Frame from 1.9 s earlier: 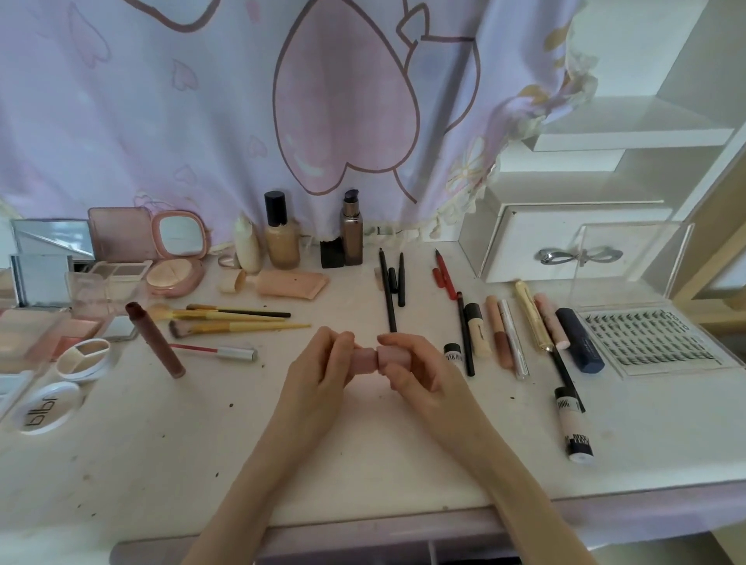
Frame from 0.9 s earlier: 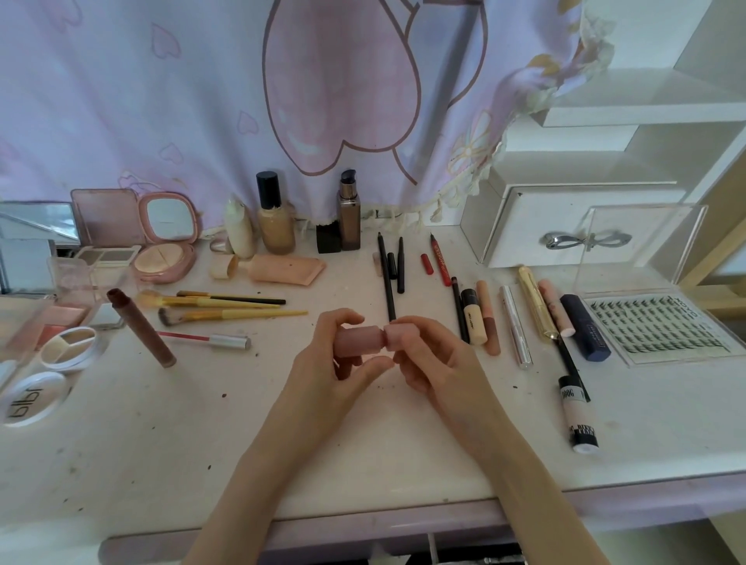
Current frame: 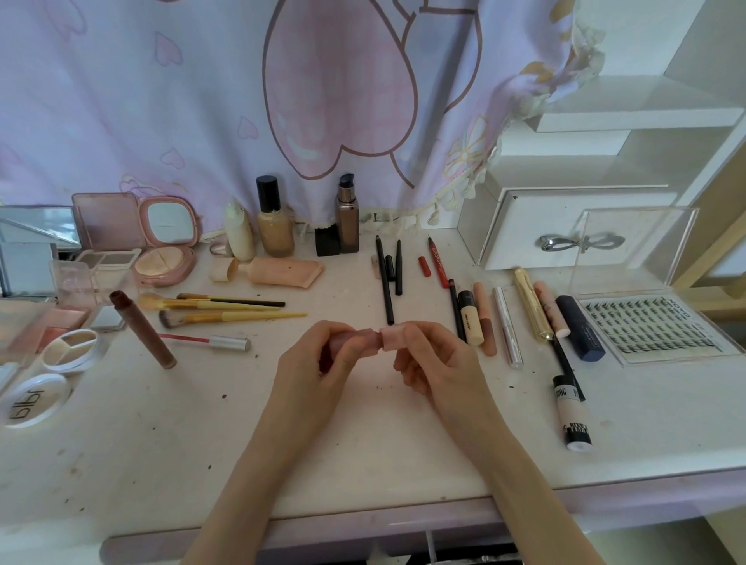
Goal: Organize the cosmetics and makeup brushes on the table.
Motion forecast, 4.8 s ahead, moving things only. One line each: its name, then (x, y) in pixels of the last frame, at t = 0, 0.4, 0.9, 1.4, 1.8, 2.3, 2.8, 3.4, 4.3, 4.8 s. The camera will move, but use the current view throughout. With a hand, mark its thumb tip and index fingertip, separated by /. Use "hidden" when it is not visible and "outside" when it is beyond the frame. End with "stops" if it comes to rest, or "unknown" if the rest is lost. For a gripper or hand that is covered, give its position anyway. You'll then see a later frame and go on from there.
pink lip gloss bottle: (354, 344) (350, 346) (363, 350) (298, 329) (292, 331) (268, 331) (218, 374) (95, 382) (74, 384) (109, 380)
pink lip gloss applicator cap: (395, 337) (395, 340) (396, 335) (311, 300) (301, 299) (271, 297) (214, 340) (34, 362) (7, 365) (57, 352)
slim dark red lip gloss tube: (143, 331) (143, 331) (143, 331) (143, 331) (143, 331) (143, 331) (143, 331) (143, 331) (178, 362) (168, 370)
lip gloss wand with silver handle: (212, 341) (212, 341) (212, 341) (212, 341) (212, 341) (212, 341) (212, 341) (212, 341) (212, 341) (209, 358)
left hand: (365, 337)/(360, 337) (334, 319)/(341, 345) (380, 359)/(367, 333) (309, 330)/(299, 321) (299, 320)/(295, 317) (275, 325)/(267, 332) (231, 368)/(221, 363) (110, 378)/(102, 379) (83, 376)/(83, 380) (110, 368)/(120, 377)
right hand: (400, 329)/(385, 331) (387, 343)/(383, 326) (399, 322)/(393, 316) (307, 294)/(294, 274) (303, 292)/(284, 271) (261, 295)/(249, 269) (253, 319)/(253, 313) (165, 336)/(185, 304) (178, 363)/(185, 343) (171, 373)/(184, 354)

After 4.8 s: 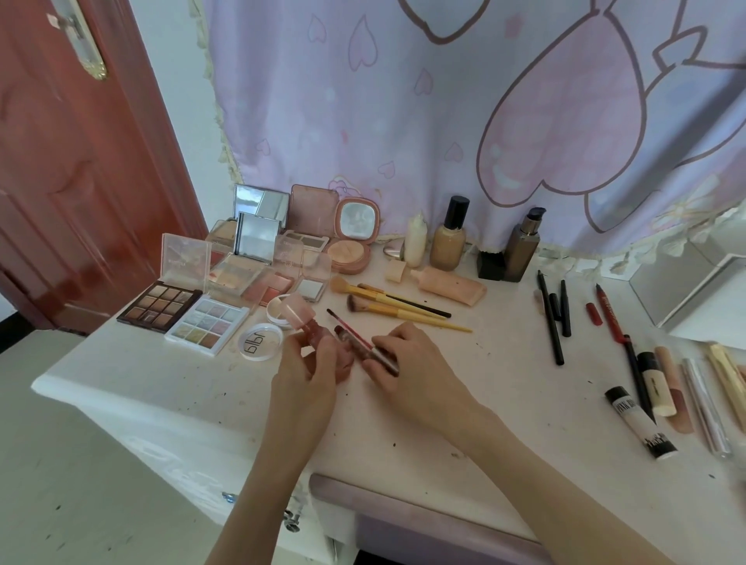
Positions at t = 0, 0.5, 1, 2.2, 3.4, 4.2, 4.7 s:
pink lip gloss bottle: (325, 344) (301, 341) (295, 328) (383, 349) (355, 316) stops
pink lip gloss applicator cap: (297, 311) (274, 303) (280, 290) (444, 283) (380, 327) stops
slim dark red lip gloss tube: (357, 348) (324, 363) (312, 351) (325, 344) stops
lip gloss wand with silver handle: (368, 346) (336, 350) (322, 348) (350, 341) stops
left hand: (331, 335)/(330, 344) (300, 329)/(302, 339) (300, 314)/(295, 319) (398, 354)/(394, 360) (364, 303)/(367, 303) (482, 336)/(490, 303) (546, 372)/(543, 341)
right hand: (361, 352)/(366, 338) (337, 372)/(332, 350) (320, 366)/(313, 350) (448, 257)/(432, 285) (379, 317)/(384, 325) (516, 333)/(506, 326) (636, 414)/(653, 407)

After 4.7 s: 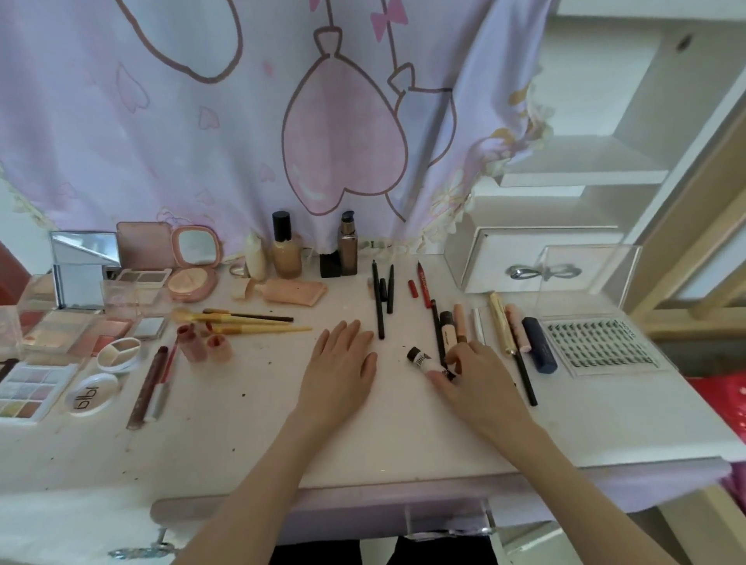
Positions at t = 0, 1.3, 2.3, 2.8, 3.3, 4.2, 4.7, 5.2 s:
pale pink lip tint tube with black print: (439, 372) (395, 355) (388, 349) (382, 349) (369, 350) (287, 350) (259, 342) (268, 338)
black and white lip tint applicator cap: (418, 358) (374, 356) (361, 336) (371, 321) (379, 321) (353, 322) (291, 331) (287, 340)
left hand: (370, 348)/(369, 322) (379, 353)/(375, 358) (358, 340)/(358, 323) (378, 358)/(379, 346) (371, 354)/(372, 345) (289, 357)/(285, 339) (263, 343)/(259, 341) (268, 346)/(267, 339)
right hand: (428, 363)/(443, 354) (401, 343)/(395, 353) (394, 358)/(394, 345) (383, 367)/(379, 346) (400, 335)/(391, 332) (356, 326)/(348, 323) (290, 337)/(292, 325) (289, 345)/(289, 333)

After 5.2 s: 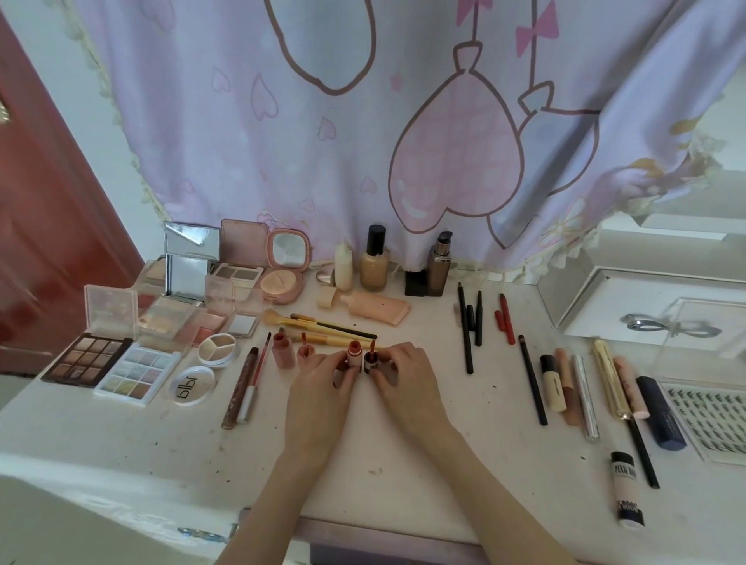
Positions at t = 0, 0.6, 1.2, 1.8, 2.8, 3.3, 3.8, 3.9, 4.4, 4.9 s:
black makeup pencil with pale band: (533, 380) (533, 380) (535, 352) (532, 347) (549, 325) (467, 323) (458, 324) (458, 324) (467, 312) (494, 308)
black pencil cap: hidden hidden hidden (500, 372) (452, 346) (439, 323) (438, 309) (441, 307) (466, 304) (492, 305)
long black eyebrow pencil: (465, 328) (465, 328) (465, 328) (465, 328) (465, 328) (465, 328) (465, 328) (465, 328) (484, 311) (510, 312)
short black eyeliner pen: (479, 318) (479, 318) (479, 318) (479, 318) (479, 318) (479, 318) (479, 318) (479, 318) (490, 320) (516, 325)
short black eyeliner cap: (471, 318) (471, 318) (471, 318) (471, 318) (471, 318) (471, 318) (471, 318) (471, 318) (482, 320) (508, 323)
red lip liner pencil: (507, 318) (507, 318) (507, 318) (507, 318) (507, 318) (507, 318) (507, 318) (508, 301) (514, 305) (530, 314)
small red pencil cap: (500, 320) (500, 320) (500, 320) (500, 320) (500, 320) (500, 320) (502, 320) (503, 320) (505, 320) (524, 323)
left hand: (354, 364)/(352, 355) (447, 393)/(450, 374) (476, 400)/(480, 389) (497, 374)/(498, 379) (439, 347)/(452, 339) (437, 330)/(430, 322) (432, 314)/(425, 310) (437, 311)/(433, 311) (480, 330)/(468, 305) (510, 340)/(500, 312)
right hand: (372, 365)/(373, 351) (490, 365)/(484, 358) (533, 350)/(539, 349) (509, 342)/(509, 355) (539, 328)/(533, 316) (467, 334)/(458, 309) (490, 331)/(469, 301) (505, 327)/(490, 303) (502, 341)/(507, 309) (536, 340)/(528, 315)

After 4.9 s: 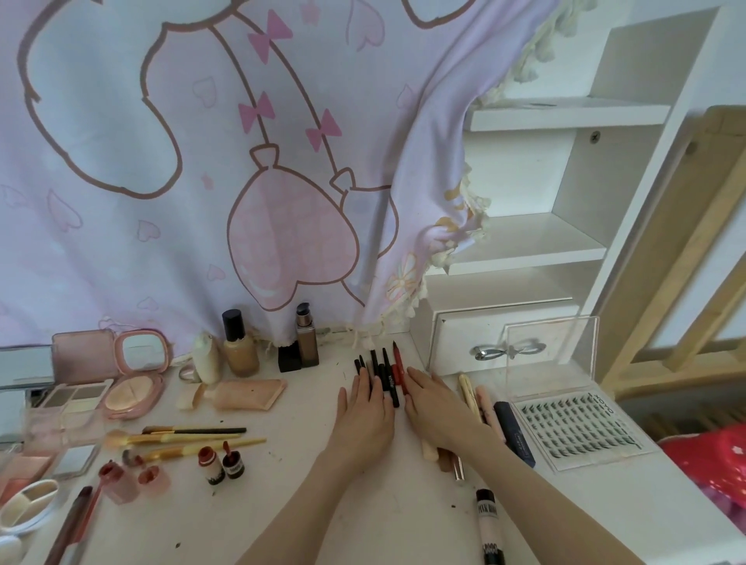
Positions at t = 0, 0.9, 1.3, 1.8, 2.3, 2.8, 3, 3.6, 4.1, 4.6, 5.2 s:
black makeup pencil with pale band: (364, 367) (378, 365) (383, 361) (386, 365) (388, 363) (387, 383) stops
black pencil cap: (358, 366) (372, 364) (377, 362) (380, 364) (382, 363) (376, 363) (380, 370) stops
long black eyebrow pencil: (377, 368) (389, 362) (395, 359) (401, 387) stops
short black eyeliner pen: (390, 377) (405, 376) (409, 374) stops
short black eyeliner cap: (384, 376) (398, 376) (403, 372) stops
red lip liner pencil: (399, 365) (410, 357) (414, 354) (419, 358) stops
small red pencil cap: (396, 374) (410, 370) (412, 370) stops
cream lip tint bottle: (429, 448) (429, 448) (429, 448) (429, 448) (429, 448) (429, 448) (421, 433) (421, 427) (427, 413) (341, 470) (322, 482)
black lip tint applicator cap: (420, 410) (420, 410) (420, 410) (420, 410) (420, 410) (420, 410) (421, 411) (419, 408) (417, 390) (323, 457) (306, 475)
left hand: (383, 395)/(374, 368) (397, 395)/(389, 367) (406, 395)/(398, 365) (390, 399)/(389, 367) (396, 399)/(396, 368) (387, 400)/(385, 366) (380, 411)/(373, 376) (387, 400)/(384, 370) (387, 384)/(384, 353) (325, 448)/(325, 446) (306, 477)/(303, 472)
right hand: (406, 389)/(399, 365) (414, 393)/(407, 374) (415, 391)/(407, 364) (424, 397)/(412, 384) (425, 396)/(412, 385) (418, 403)/(430, 407) (399, 421)/(428, 398) (418, 412)/(427, 402) (420, 401)/(432, 416) (353, 437)/(354, 463) (338, 453)/(338, 477)

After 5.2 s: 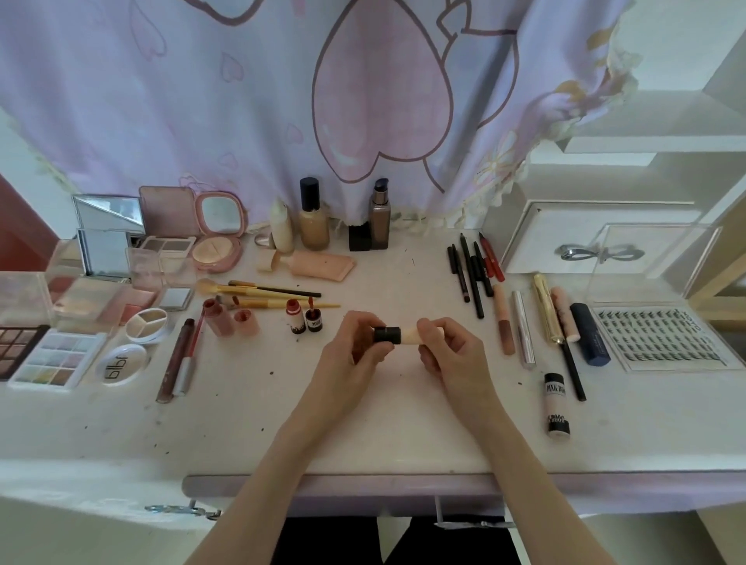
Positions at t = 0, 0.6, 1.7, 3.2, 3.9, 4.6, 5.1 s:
cream lip tint bottle: (413, 335) (421, 336) (440, 319) (386, 306) stops
black lip tint applicator cap: (387, 334) (381, 341) (372, 322) stops
pale pink lip tint tube with black ends: (556, 405) (556, 405) (556, 405) (556, 405) (556, 398) (462, 381) (446, 372)
left hand: (385, 337)/(385, 331) (374, 324)/(371, 354) (370, 325)/(374, 316) (362, 315)/(359, 308) (463, 388)/(473, 358) (457, 388)/(463, 371) (432, 357)/(433, 371)
right hand: (418, 320)/(415, 341) (431, 323)/(421, 332) (436, 321)/(428, 314) (386, 316)/(386, 306) (522, 365)/(548, 355) (455, 358)/(455, 370) (454, 361)/(449, 367)

